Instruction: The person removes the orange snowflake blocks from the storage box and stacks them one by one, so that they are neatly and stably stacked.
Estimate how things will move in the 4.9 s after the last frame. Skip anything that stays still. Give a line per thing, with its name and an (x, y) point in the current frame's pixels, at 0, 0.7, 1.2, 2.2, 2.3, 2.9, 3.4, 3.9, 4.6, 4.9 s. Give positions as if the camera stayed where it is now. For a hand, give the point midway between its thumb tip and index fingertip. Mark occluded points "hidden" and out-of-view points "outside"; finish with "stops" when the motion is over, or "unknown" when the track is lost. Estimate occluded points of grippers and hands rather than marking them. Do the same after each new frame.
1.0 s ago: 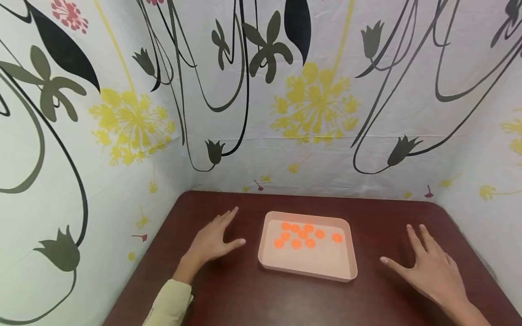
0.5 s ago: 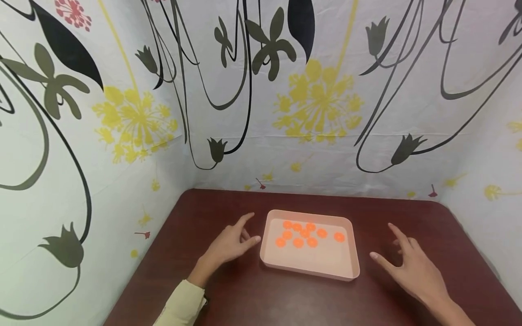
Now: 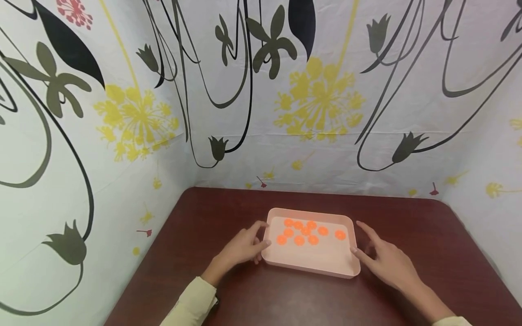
orange snowflake block: (340, 235) (340, 235) (340, 235) (340, 234) (341, 234) (344, 233) (366, 229) (385, 232) stops
right hand: (359, 235) (348, 231) (345, 235) (345, 238) (345, 238) (348, 236) (372, 233) (390, 236) stops

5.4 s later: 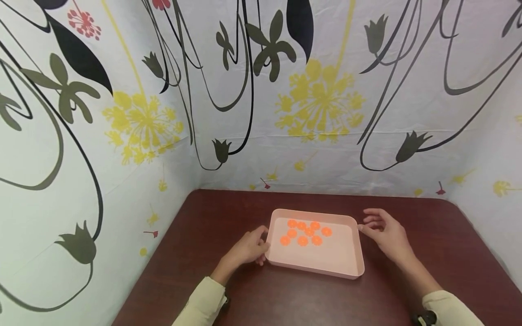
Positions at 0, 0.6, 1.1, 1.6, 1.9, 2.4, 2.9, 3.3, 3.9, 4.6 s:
orange snowflake block: (326, 232) (326, 232) (326, 232) (327, 231) (327, 231) (326, 227) (345, 219) (378, 222) (393, 232) (389, 234)
right hand: (366, 219) (333, 220) (331, 228) (332, 230) (332, 231) (329, 227) (350, 220) (383, 224) (398, 234) (394, 238)

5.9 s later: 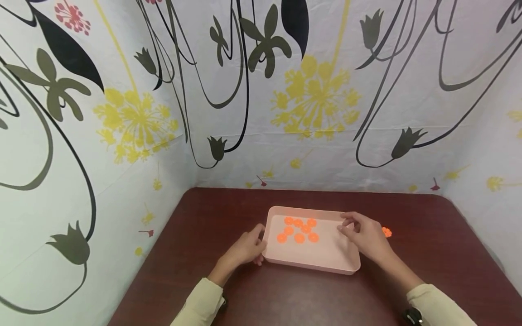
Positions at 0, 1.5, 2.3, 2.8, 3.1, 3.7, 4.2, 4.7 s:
orange snowflake block: (313, 237) (313, 237) (313, 237) (315, 236) (319, 233) (336, 224) (366, 222) (388, 228)
right hand: (345, 222) (318, 238) (318, 239) (320, 237) (323, 235) (341, 226) (371, 226) (394, 232)

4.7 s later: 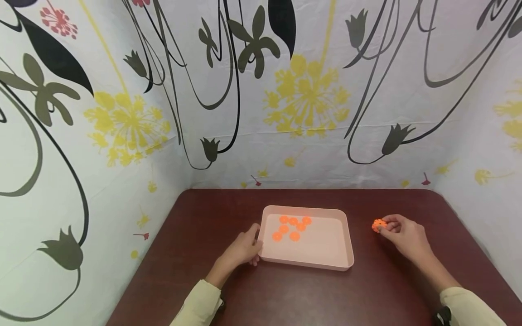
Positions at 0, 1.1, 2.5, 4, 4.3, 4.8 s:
right hand: (386, 226) (385, 228) (365, 211) (301, 236) stops

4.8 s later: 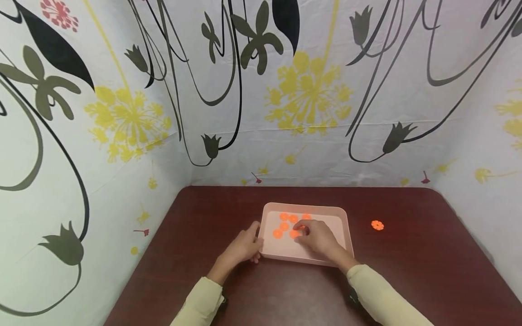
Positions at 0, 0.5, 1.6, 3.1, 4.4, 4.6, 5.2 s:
orange snowflake block: (294, 234) (296, 233) (346, 213) (377, 223) hidden hidden (377, 225)
right hand: (300, 234) (301, 235) (350, 215) (384, 226) (359, 207) (348, 207) (315, 217)

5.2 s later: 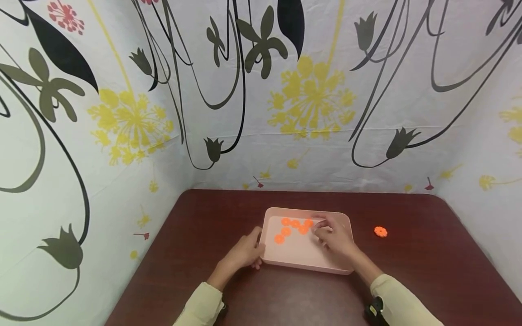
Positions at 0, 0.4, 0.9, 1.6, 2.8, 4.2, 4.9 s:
orange snowflake block: (303, 229) (303, 229) (303, 229) (304, 230) (328, 224) (381, 229) (380, 229)
right hand: (318, 223) (309, 230) (309, 231) (308, 230) (331, 225) (387, 231) (385, 229)

